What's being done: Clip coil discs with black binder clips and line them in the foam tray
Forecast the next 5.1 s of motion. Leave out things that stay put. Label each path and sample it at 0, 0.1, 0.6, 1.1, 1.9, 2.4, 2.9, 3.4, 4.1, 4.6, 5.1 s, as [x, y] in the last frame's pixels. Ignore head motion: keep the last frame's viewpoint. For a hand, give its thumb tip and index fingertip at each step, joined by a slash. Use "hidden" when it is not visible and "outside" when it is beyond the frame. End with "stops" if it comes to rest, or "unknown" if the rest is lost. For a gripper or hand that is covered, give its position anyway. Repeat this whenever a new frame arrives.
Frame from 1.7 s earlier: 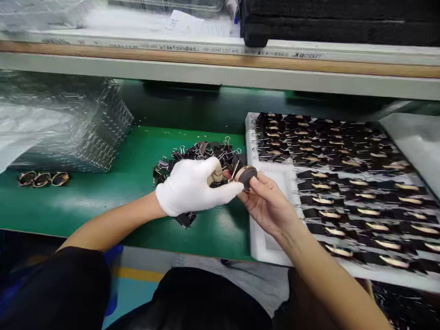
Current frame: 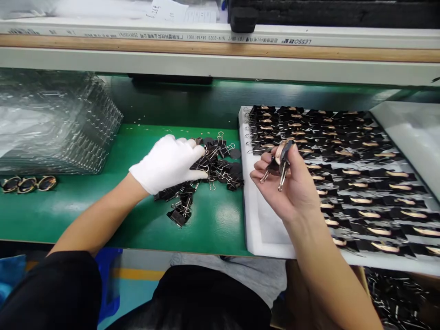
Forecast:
gold coil disc with black pad: [284, 151] [277, 153] [235, 175] [212, 188] [217, 188] [225, 177] [230, 187] [232, 183] [252, 193] [249, 193] [259, 207]
black binder clip: [276, 165] [268, 166] [235, 191] [228, 194] [216, 198] [222, 190] [226, 198] [234, 197] [267, 192] [263, 194] [273, 206]
black binder clip: hidden hidden hidden [202, 158] [204, 142] [219, 158] [222, 168] [225, 169] [239, 193] [234, 191] [240, 206]
left hand: [203, 174]/[194, 159] [203, 170]/[192, 162] [193, 146]/[181, 155] [193, 144]/[185, 151] [195, 138]/[187, 149] [210, 138]/[206, 162] [217, 177]/[190, 180] [216, 174]/[187, 180] [223, 195]/[202, 207] [218, 192]/[199, 204] [220, 209]/[198, 214]
right hand: [287, 141]/[277, 153] [281, 142]/[271, 155] [233, 176]/[227, 175] [213, 191]/[205, 189] [217, 193]/[209, 186] [225, 181]/[218, 174] [228, 190]/[222, 188] [233, 186]/[227, 182] [243, 205]/[245, 196] [241, 207]/[242, 195] [247, 216]/[245, 208]

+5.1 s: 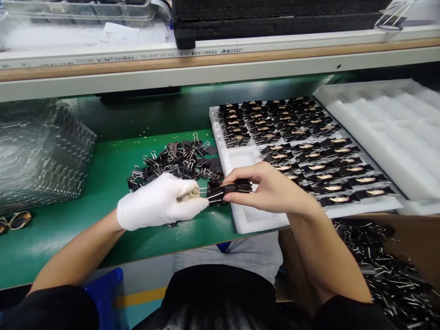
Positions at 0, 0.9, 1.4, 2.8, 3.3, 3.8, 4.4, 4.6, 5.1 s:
gold coil disc with black pad: [232, 190] [259, 189] [248, 144] [246, 153] stops
black binder clip: [243, 187] [268, 189] [254, 146] [255, 152] stops
black binder clip: [219, 194] [245, 190] [240, 143] [237, 155] stops
gold coil disc: [20, 220] [20, 220] [20, 220] [20, 220] [20, 220] [74, 227] [79, 202] [59, 188] [74, 161]
gold coil disc: hidden hidden hidden [40, 244] [63, 237] [78, 232] [97, 226] stops
gold coil disc: hidden hidden hidden [14, 229] [37, 225] hidden hidden hidden hidden
left hand: [202, 201]/[184, 210] [248, 191]/[243, 197] [240, 148]/[234, 145] [158, 182]/[161, 171] [40, 221]/[46, 211] [127, 210]/[121, 198] [124, 188]/[116, 181] [145, 182]/[139, 174] [127, 196]/[124, 189]
right hand: [223, 200]/[222, 194] [256, 192]/[253, 185] [239, 205]/[233, 197] [231, 204]/[227, 193] [202, 207]/[200, 196] [195, 212]/[196, 209] [200, 181]/[200, 154] [195, 181]/[199, 162] [198, 202]/[210, 177]

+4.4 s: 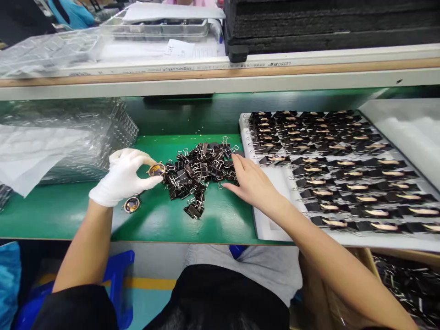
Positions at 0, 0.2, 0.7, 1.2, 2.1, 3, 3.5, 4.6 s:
gold coil disc: [157, 171] [166, 157] [163, 153] [202, 168] [277, 154] [318, 163] [303, 181] [294, 182]
round black pad: hidden hidden hidden hidden [249, 177] [265, 184] [267, 201] [265, 202]
black binder clip: hidden hidden hidden hidden hidden [250, 174] [248, 188] [250, 205]
left hand: [160, 175]/[154, 168] [178, 172]/[173, 165] [161, 182]/[159, 176] [192, 199]/[191, 188] [238, 187]/[230, 175] [254, 181]/[243, 184] [244, 190]/[228, 206] [239, 209]/[223, 220]
right hand: [225, 181]/[229, 155] [218, 180]/[225, 163] [222, 200]/[236, 177] [229, 187]/[233, 178] [255, 166]/[238, 173] [268, 181]/[259, 182] [265, 199]/[258, 199] [262, 200]/[256, 199]

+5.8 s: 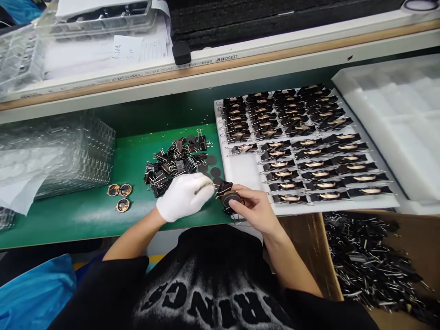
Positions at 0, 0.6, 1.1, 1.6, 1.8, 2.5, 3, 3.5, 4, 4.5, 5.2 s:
gold coil disc: [233, 202] [239, 202] [239, 201] [242, 168] [246, 158] stops
round black pad: [233, 202] [239, 202] [239, 202] [241, 170] [245, 160] [245, 159] hidden hidden hidden hidden hidden
black binder clip: [230, 211] [250, 203] [250, 203] [250, 167] [255, 156] stops
black binder clip: [224, 189] [222, 201] [226, 201] [232, 168] [236, 160] [237, 158] [236, 161] stops
gold coil disc: [123, 205] [123, 205] [123, 205] [123, 205] [123, 205] [123, 205] [126, 207] [129, 209] [182, 194] [208, 193] [221, 197]
round black pad: [218, 182] [218, 182] [218, 182] [218, 182] [218, 182] [218, 182] [218, 182] [218, 182] [218, 193] [223, 193] [223, 198]
left hand: [214, 188]/[211, 193] [212, 200]/[191, 202] [217, 191]/[213, 204] [234, 172]/[229, 170] [238, 164]/[234, 157] [237, 162]/[231, 154] [137, 170]/[136, 161] [138, 206]/[125, 200] [196, 199]/[179, 177] [219, 200]/[209, 173] [222, 204]/[225, 181]
right hand: [228, 202]/[224, 202] [235, 206]/[231, 207] [234, 207]/[232, 209] [246, 194]/[256, 175] [234, 204]/[232, 194] [235, 203]/[230, 196] [231, 192]/[228, 186] [217, 187]/[216, 180] [219, 195]/[217, 193] [228, 187]/[222, 190] [224, 191]/[220, 186]

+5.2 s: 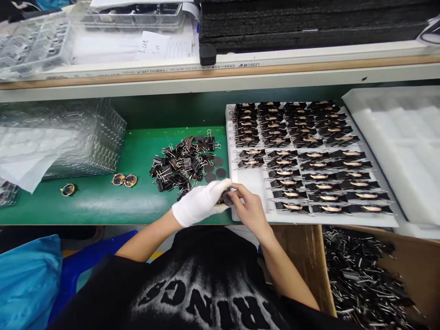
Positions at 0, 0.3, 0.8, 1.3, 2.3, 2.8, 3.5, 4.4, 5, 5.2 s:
gold coil disc: [226, 197] [227, 193] [229, 192] [235, 197] [223, 201] [233, 196] [243, 185] [233, 196] [240, 202] [239, 205]
round black pad: [228, 198] [230, 193] [229, 192] [235, 197] [223, 201] [234, 197] [243, 186] [234, 196] [240, 202] [240, 205]
black binder clip: hidden hidden hidden hidden [217, 190] [221, 201] [238, 194] [231, 206] [251, 200] [250, 204]
black binder clip: hidden hidden hidden hidden hidden hidden hidden [219, 187] [225, 204] [225, 208]
left hand: [226, 204]/[232, 181] [231, 209]/[233, 183] [226, 197]/[231, 183] [213, 172]/[200, 166] [212, 199]/[196, 204] [211, 209]/[194, 213] [203, 169]/[196, 169] [217, 194]/[200, 198] [216, 211]/[201, 212] [218, 214]/[199, 215]
right hand: [229, 191]/[225, 187] [233, 188]/[228, 187] [229, 197]/[229, 192] [233, 198]/[232, 193] [221, 204]/[220, 197] [232, 198]/[230, 193] [245, 179]/[238, 186] [231, 197]/[224, 191] [236, 207]/[230, 202] [236, 211]/[228, 205]

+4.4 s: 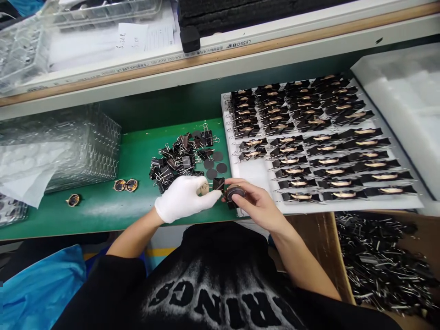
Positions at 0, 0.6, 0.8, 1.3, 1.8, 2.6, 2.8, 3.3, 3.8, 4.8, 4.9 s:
gold coil disc: [234, 193] [242, 198] [242, 202] [245, 200] [256, 195] [256, 162] stops
round black pad: [235, 193] [242, 199] [242, 202] [244, 201] hidden hidden hidden hidden hidden hidden hidden
black binder clip: [232, 204] [254, 196] [253, 201] [258, 199] [262, 182] [268, 161] [264, 160] stops
black binder clip: [219, 184] [227, 202] [227, 206] [230, 202] [245, 196] [247, 164] [244, 163] [244, 167] stops
gold coil disc: [131, 185] [131, 185] [131, 185] [131, 185] [131, 185] [131, 185] [131, 185] [131, 185] [129, 186] [151, 189] [152, 190]
round black pad: [212, 173] [212, 173] [212, 173] [212, 173] [212, 173] hidden hidden hidden [208, 168] [212, 184] [207, 185]
left hand: [217, 192]/[200, 198] [218, 210]/[203, 212] [220, 213]/[201, 216] [222, 189]/[220, 204] [248, 195]/[235, 207] [248, 169]/[238, 165] [244, 171]/[235, 161] [228, 177]/[227, 160] [133, 187]/[124, 174] [155, 193]/[152, 188] [156, 193]/[154, 188]
right hand: [232, 195]/[225, 188] [239, 205]/[232, 199] [239, 209]/[231, 202] [243, 206]/[240, 201] [258, 197]/[251, 192] [257, 189]/[256, 179] [253, 188]/[255, 175] [251, 187]/[251, 182] [218, 184]/[208, 173] [210, 189]/[205, 179] [207, 191]/[201, 180]

